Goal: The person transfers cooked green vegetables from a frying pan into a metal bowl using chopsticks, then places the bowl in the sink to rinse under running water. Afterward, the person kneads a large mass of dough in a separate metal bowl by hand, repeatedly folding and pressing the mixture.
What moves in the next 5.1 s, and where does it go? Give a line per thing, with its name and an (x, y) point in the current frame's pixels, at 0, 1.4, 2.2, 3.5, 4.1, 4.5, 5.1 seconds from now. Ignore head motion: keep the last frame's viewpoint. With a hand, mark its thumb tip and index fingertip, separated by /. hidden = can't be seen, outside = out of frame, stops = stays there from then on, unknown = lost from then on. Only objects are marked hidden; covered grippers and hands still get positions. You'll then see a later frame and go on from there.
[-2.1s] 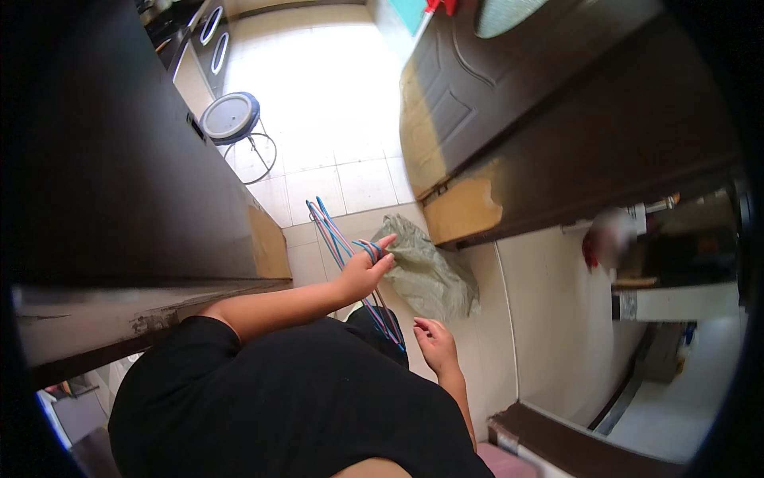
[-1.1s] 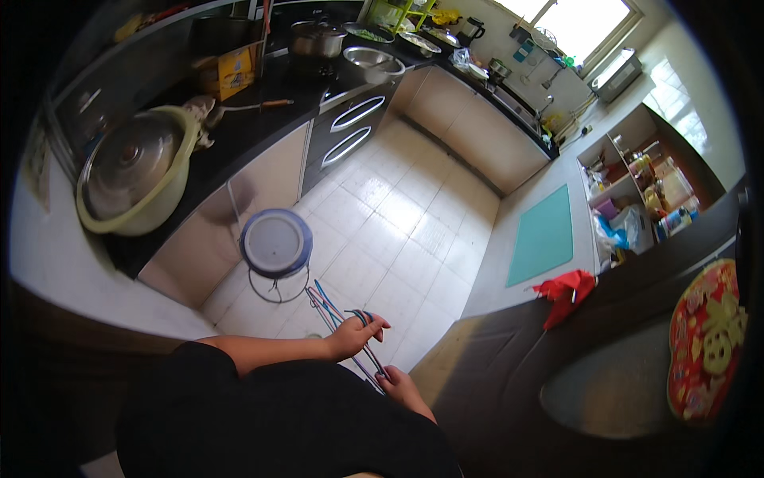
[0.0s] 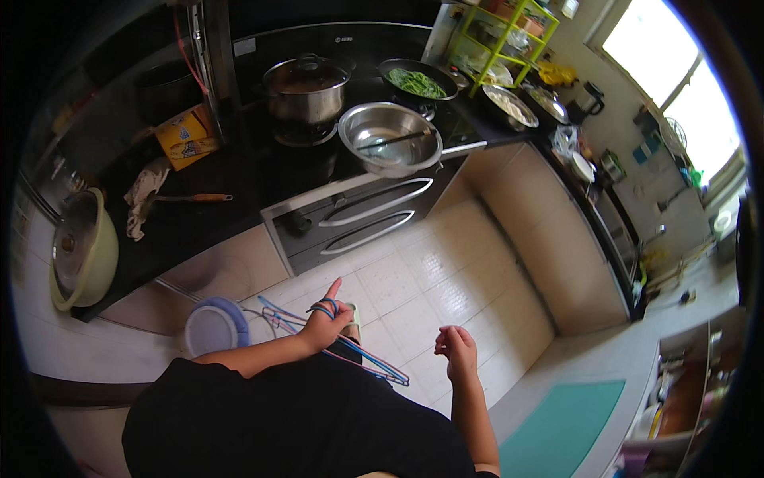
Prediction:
bunch of blue and pink clothes hangers: (334, 342) (417, 203) (422, 215) (434, 207) stops
large stainless steel bowl: (389, 139) (400, 142) (389, 161) (392, 158) stops
pair of black chopsticks: (394, 141) (438, 111) (454, 76) (449, 71) (465, 61) (468, 62) (454, 82)
cooked long green beans: (417, 82) (417, 82) (421, 91) (407, 102) (421, 90) (421, 90) (409, 98)
left hand: (349, 316)/(343, 284) (389, 188)/(385, 191) (383, 201)/(383, 204) (406, 197)/(386, 204) (407, 195)/(387, 203) (408, 195)/(387, 204) (408, 194)/(388, 198)
right hand: (450, 327)/(441, 330) (436, 119)/(432, 132) (447, 80)/(443, 85) (441, 69)/(436, 73) (452, 69)/(449, 71) (456, 72)/(453, 73) (445, 96)/(443, 95)

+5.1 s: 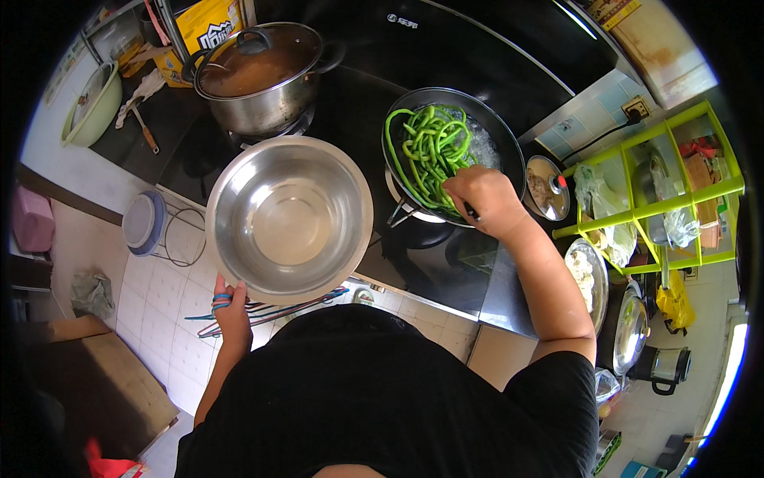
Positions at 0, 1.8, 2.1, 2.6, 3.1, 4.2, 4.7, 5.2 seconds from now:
bunch of blue and pink clothes hangers: (270, 313) (244, 300) (237, 296) (234, 294) (235, 296) (254, 300) (258, 304) (259, 305)
pair of black chopsticks: (458, 194) (443, 336) (412, 325) (410, 327) (408, 327) (585, 282) (458, 203) (485, 154)
cooked long green beans: (432, 152) (448, 158) (448, 158) (448, 158) (448, 158) (448, 158) (444, 151) (436, 157)
left hand: (242, 283)/(228, 265) (222, 268)/(215, 250) (224, 268)/(212, 241) (226, 268)/(215, 242) (225, 268)/(216, 242) (232, 263)/(222, 239) (239, 267)/(226, 244) (238, 267)/(225, 244)
right hand: (459, 199)/(456, 195) (402, 331)/(404, 317) (375, 318)/(381, 281) (386, 311)/(387, 284) (382, 311)/(386, 285) (614, 305)/(607, 287) (452, 214)/(447, 204) (528, 133)/(504, 147)

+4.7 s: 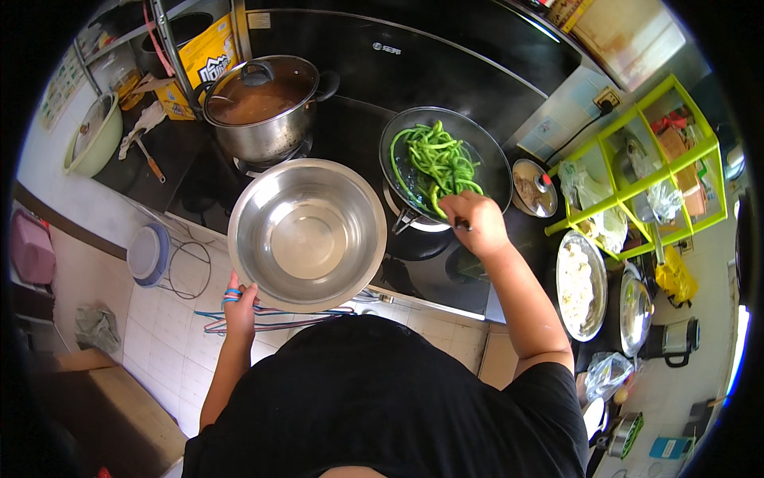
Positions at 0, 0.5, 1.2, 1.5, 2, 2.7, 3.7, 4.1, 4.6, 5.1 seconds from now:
bunch of blue and pink clothes hangers: (275, 320) (275, 321) (277, 324) (274, 322) (271, 322) (249, 319) (254, 330) (265, 333) (265, 332) (259, 336)
pair of black chopsticks: (456, 206) (474, 163) (461, 153) (476, 148) (513, 119) (371, 178) (528, 182) (462, 198) (460, 173) (459, 166)
cooked long green beans: (437, 165) (430, 172) (417, 170) (426, 164) (449, 139) (326, 213) (312, 231) stops
left hand: (255, 285)/(240, 265) (254, 285)/(239, 265) (253, 288)/(240, 267) (252, 288)/(240, 267) (255, 287)/(241, 265) (230, 285)/(228, 273) (220, 307)/(219, 294) (224, 310)/(225, 298) (227, 311)/(229, 300) (225, 316)/(227, 304)
right hand: (451, 217)/(446, 208) (511, 138)/(491, 154) (508, 148)/(493, 153) (522, 153)/(510, 155) (553, 131)/(538, 129) (419, 138)/(399, 161) (552, 169)/(545, 169) (476, 189)/(475, 183) (482, 161)/(472, 173) (496, 160)/(481, 164)

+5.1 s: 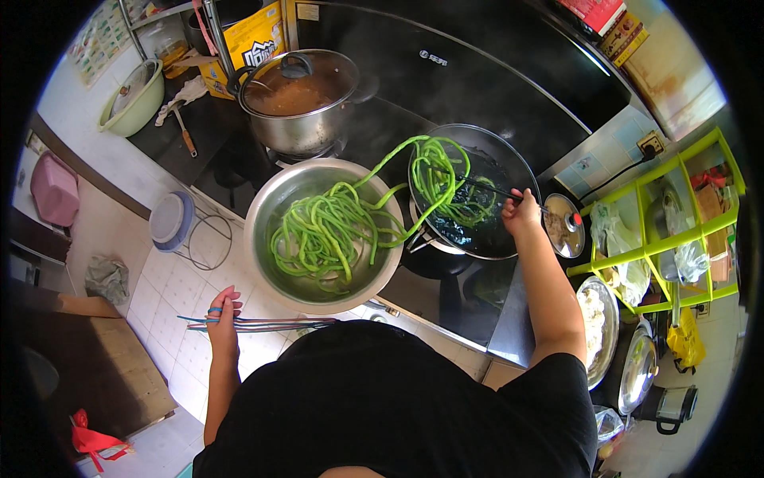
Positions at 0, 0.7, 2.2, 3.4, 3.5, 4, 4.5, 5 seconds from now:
bunch of blue and pink clothes hangers: (258, 324) (257, 323) (251, 322) (239, 316) (237, 314) (228, 306) (234, 269) (223, 223)
pair of black chopsticks: (489, 189) (391, 208) (442, 179) (330, 273) (346, 265) (365, 253) (499, 343) (398, 285)
left hand: (228, 299)/(232, 288) (225, 297)/(230, 288) (221, 296)/(225, 286) (218, 291)/(224, 281) (219, 288)/(224, 278) (219, 276)/(224, 266) (244, 221)/(251, 216) (256, 210)/(262, 206)
right hand: (528, 189)/(512, 191) (423, 176)/(410, 197) (500, 163)/(474, 179) (334, 273)/(343, 280) (354, 260)/(360, 266) (374, 252)/(373, 254) (503, 313)/(492, 323) (383, 282)/(395, 295)

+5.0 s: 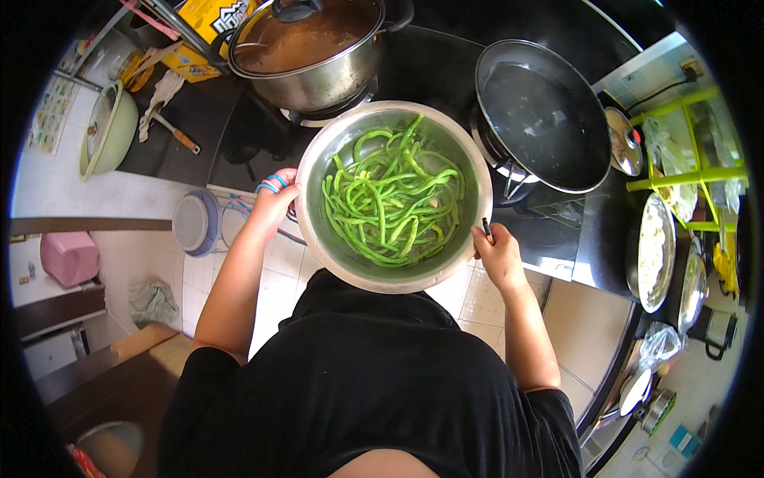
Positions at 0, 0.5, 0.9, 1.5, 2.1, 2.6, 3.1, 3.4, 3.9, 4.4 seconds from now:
bunch of blue and pink clothes hangers: (265, 215) (275, 218) (287, 261) (452, 408) (530, 465) outside (566, 469) (555, 463) (549, 467) outside
large stainless steel bowl: (394, 197) (398, 217) (426, 326) (484, 474) outside outside (589, 463) (582, 451) stops
pair of black chopsticks: (487, 229) (493, 262) (488, 389) outside outside outside (580, 475) (566, 477) outside outside
cooked long green beans: (389, 198) (396, 216) (423, 318) (482, 467) outside outside (587, 461) (579, 450) stops
left hand: (301, 186)/(306, 179) (314, 210)/(315, 199) (345, 294)/(349, 279) (470, 441)/(476, 431) outside outside (597, 454)/(593, 455) (588, 441)/(585, 444) (585, 442)/(581, 438) (592, 458)/(588, 459)
right hand: (472, 230)/(485, 241) (478, 262)/(487, 276) (478, 380)/(480, 399) outside outside outside (579, 475)/(576, 477) (575, 462)/(573, 464) (573, 470)/(573, 472) outside

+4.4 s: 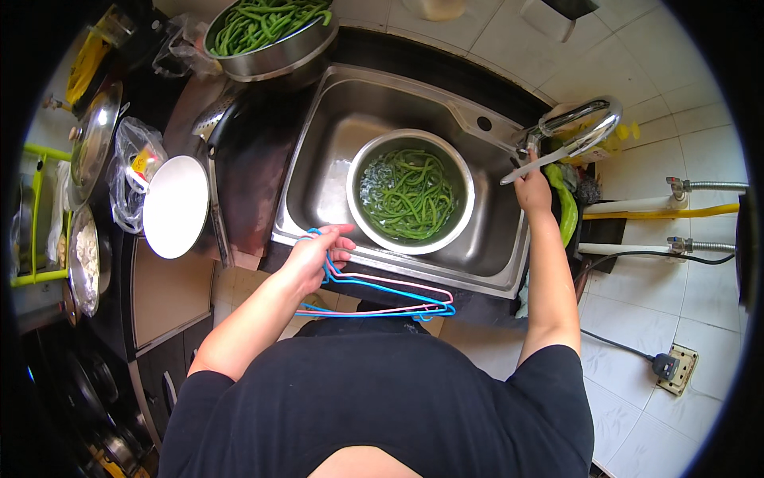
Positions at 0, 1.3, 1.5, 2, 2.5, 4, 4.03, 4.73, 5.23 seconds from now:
bunch of blue and pink clothes hangers: (372, 295) (552, 307) (572, 274) (561, 261) (565, 273) stops
pair of black chopsticks: (531, 179) (560, 364) (569, 308) (562, 296) (556, 331) (454, 246) stops
white ceramic bowl: (175, 207) (175, 207) (175, 207) (175, 207) (175, 207) (175, 207) (175, 207) (216, 245) (467, 206)
left hand: (336, 230)/(352, 228) (399, 384)/(429, 342) (402, 364)/(427, 328) (394, 313)/(404, 290) (368, 296)/(376, 282) (225, 405)/(228, 394) (224, 407)/(227, 397) (213, 381)/(219, 372) (254, 343)/(261, 331)
right hand: (517, 172)/(532, 152) (546, 359)/(551, 354) (561, 307)/(565, 304) (555, 290)/(563, 300) (568, 339)/(571, 325) (226, 321)/(227, 314) (220, 321)/(223, 313) (291, 247)/(282, 257) (483, 236)/(470, 235)

